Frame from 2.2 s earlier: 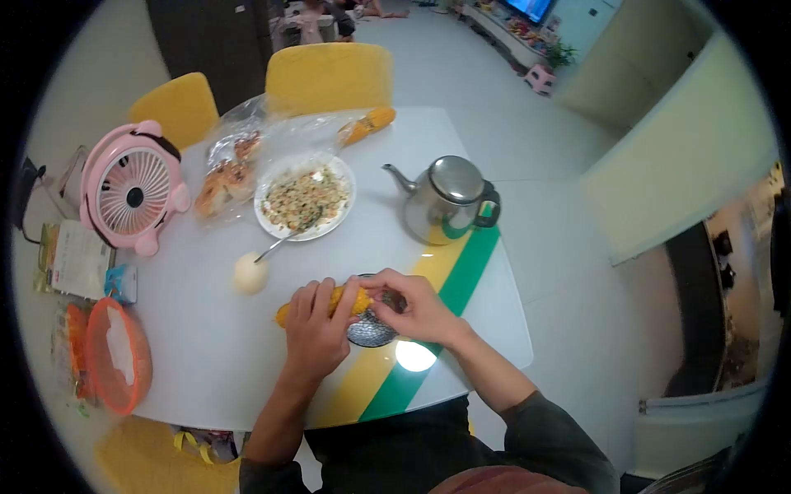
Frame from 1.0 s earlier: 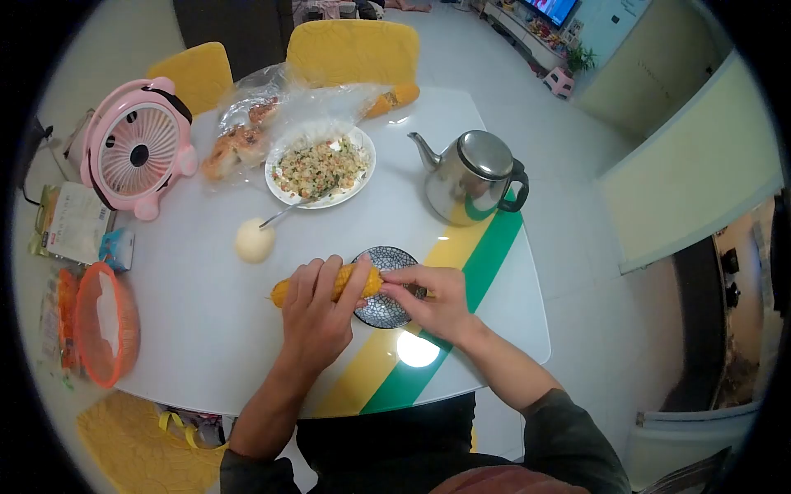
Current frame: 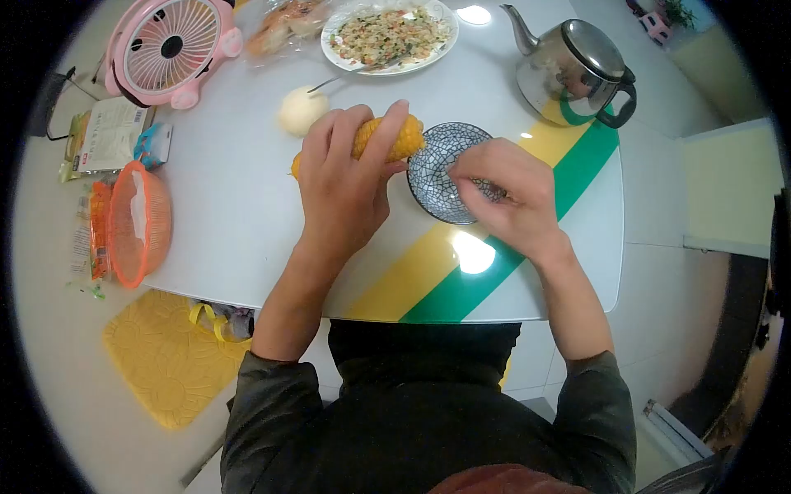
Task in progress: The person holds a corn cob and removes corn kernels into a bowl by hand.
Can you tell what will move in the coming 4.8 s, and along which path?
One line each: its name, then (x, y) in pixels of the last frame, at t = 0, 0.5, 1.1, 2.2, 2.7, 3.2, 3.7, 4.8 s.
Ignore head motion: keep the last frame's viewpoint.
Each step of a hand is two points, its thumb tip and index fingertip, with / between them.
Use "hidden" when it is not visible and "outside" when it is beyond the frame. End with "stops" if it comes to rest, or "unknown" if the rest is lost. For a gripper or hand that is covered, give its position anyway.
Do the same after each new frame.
yellow corn cob: (360, 147) (386, 168) (372, 159) (384, 168) (381, 163) (410, 173) (404, 177) (395, 169)
left hand: (400, 158)/(407, 104) (422, 182)/(437, 124) (407, 171)/(415, 110) (422, 183)/(427, 129) (418, 181)/(408, 115) (451, 193)/(451, 134) (452, 197)/(447, 138) (439, 190)/(437, 125)
right hand: (463, 177)/(458, 170) (448, 184)/(457, 162) (461, 175)/(466, 163) (466, 180)/(472, 172) (463, 174)/(450, 158) (464, 164)/(464, 147) (468, 171)/(458, 149) (467, 176)/(464, 141)

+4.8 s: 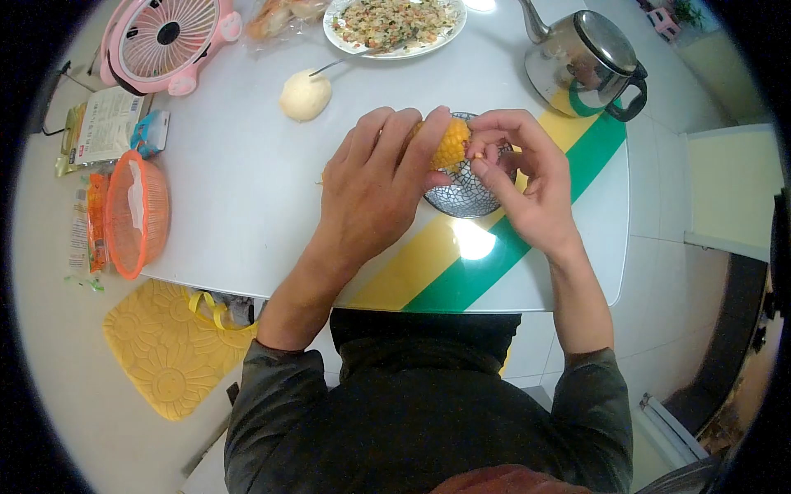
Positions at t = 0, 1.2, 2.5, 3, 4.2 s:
left hand: (444, 177)/(444, 110) (445, 181)/(455, 120) (442, 167)/(456, 119) (447, 179)/(463, 117) (447, 180)/(454, 116)
right hand: (474, 163)/(472, 127) (469, 160)/(462, 124) (467, 161)/(481, 149) (472, 164)/(482, 146) (471, 151)/(475, 148)

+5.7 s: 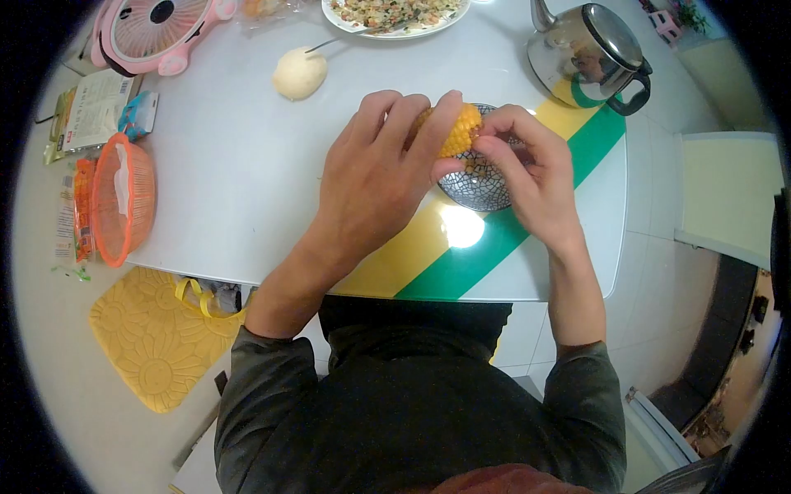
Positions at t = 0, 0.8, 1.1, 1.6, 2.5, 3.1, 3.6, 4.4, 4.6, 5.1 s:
yellow corn cob: (407, 143) (405, 140) (409, 141) (407, 142) (423, 150) (428, 152) (432, 153) (424, 148) (429, 149) (411, 131)
left hand: (451, 167)/(462, 96) (451, 164)/(456, 90) (457, 166)/(457, 91) (456, 172)/(459, 93) (460, 177)/(473, 106) (468, 175)/(480, 107) (473, 178)/(489, 109) (465, 169)/(473, 99) (468, 172)/(479, 103) (458, 148)/(453, 77)
right hand: (471, 142)/(477, 134) (485, 143)/(483, 128) (468, 154)/(482, 132) (474, 145)/(480, 134) (490, 153)/(499, 151) (497, 154)/(509, 166) (502, 155)/(514, 171) (489, 152)/(495, 147) (496, 154)/(502, 154) (510, 144)/(507, 145)

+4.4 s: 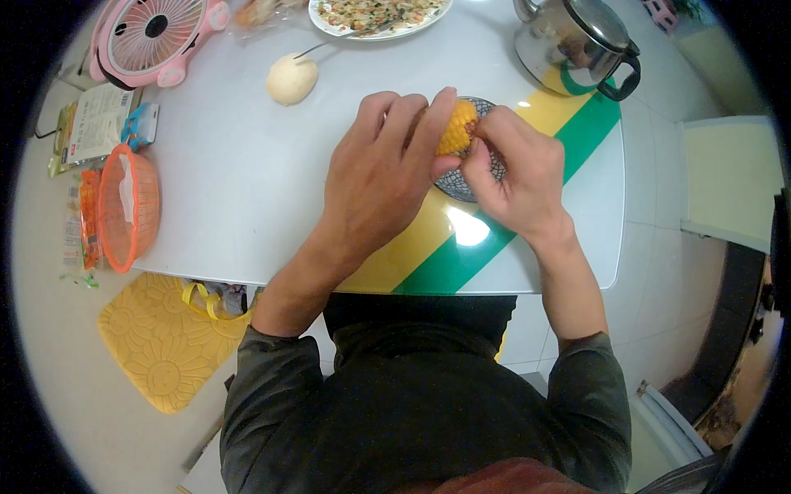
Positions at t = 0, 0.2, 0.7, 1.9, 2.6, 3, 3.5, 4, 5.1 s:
yellow corn cob: (408, 142) (413, 143) (393, 126) (426, 125) (402, 125) stops
left hand: (450, 161)/(451, 91) (454, 164)/(457, 94) (440, 140)/(429, 70) (451, 153)/(449, 74) (423, 150)/(435, 92) (424, 154)/(433, 93) (427, 156)/(435, 95) (426, 155)/(434, 93) (421, 152)/(432, 93)
right hand: (473, 142)/(478, 137) (480, 143)/(486, 144) (495, 133)/(491, 135) (481, 130)/(466, 102) (470, 124)/(451, 100) (472, 125)/(449, 100) (470, 124)/(452, 106) (476, 122)/(453, 101) (474, 125)/(452, 96)

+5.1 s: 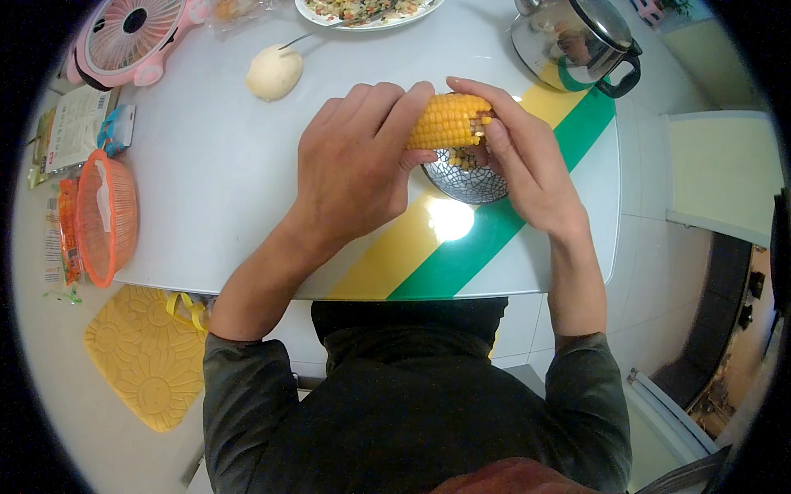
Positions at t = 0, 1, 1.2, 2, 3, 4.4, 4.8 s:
right hand: (481, 122)/(456, 90) (479, 120)/(456, 99) (486, 121)/(457, 96) (489, 121)/(459, 96) (475, 131)/(458, 90) (482, 144)/(458, 83) (478, 135)/(460, 87)

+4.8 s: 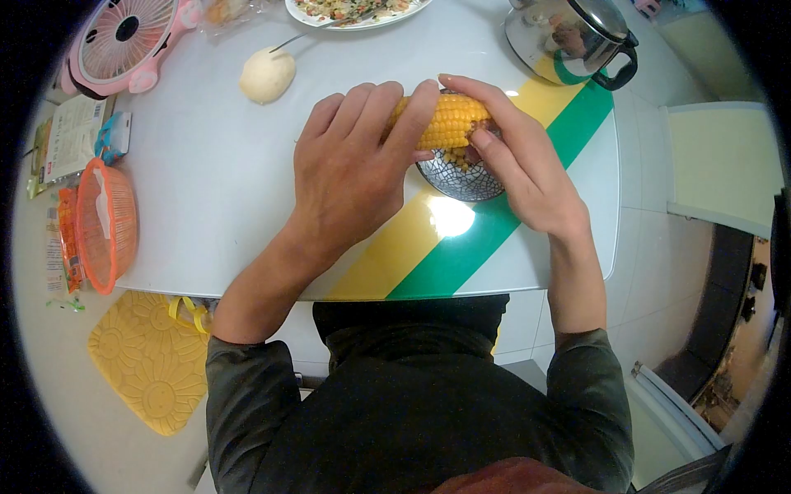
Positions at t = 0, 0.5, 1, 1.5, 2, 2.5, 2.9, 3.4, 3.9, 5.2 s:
left hand: (420, 147)/(439, 85) (419, 148)/(439, 89) (406, 136)/(436, 88) (419, 147)/(431, 89) (416, 150)/(427, 83) (420, 152)/(434, 85) (427, 153)/(435, 87) (413, 152)/(429, 87) (426, 151)/(435, 87) (423, 156)/(435, 89)
right hand: (471, 132)/(452, 84) (472, 125)/(451, 93) (469, 134)/(449, 92) (461, 144)/(446, 84) (469, 138)/(454, 89) (462, 143)/(451, 91) (478, 145)/(455, 92) (469, 149)/(454, 87) (458, 150)/(451, 96) (477, 148)/(455, 91)

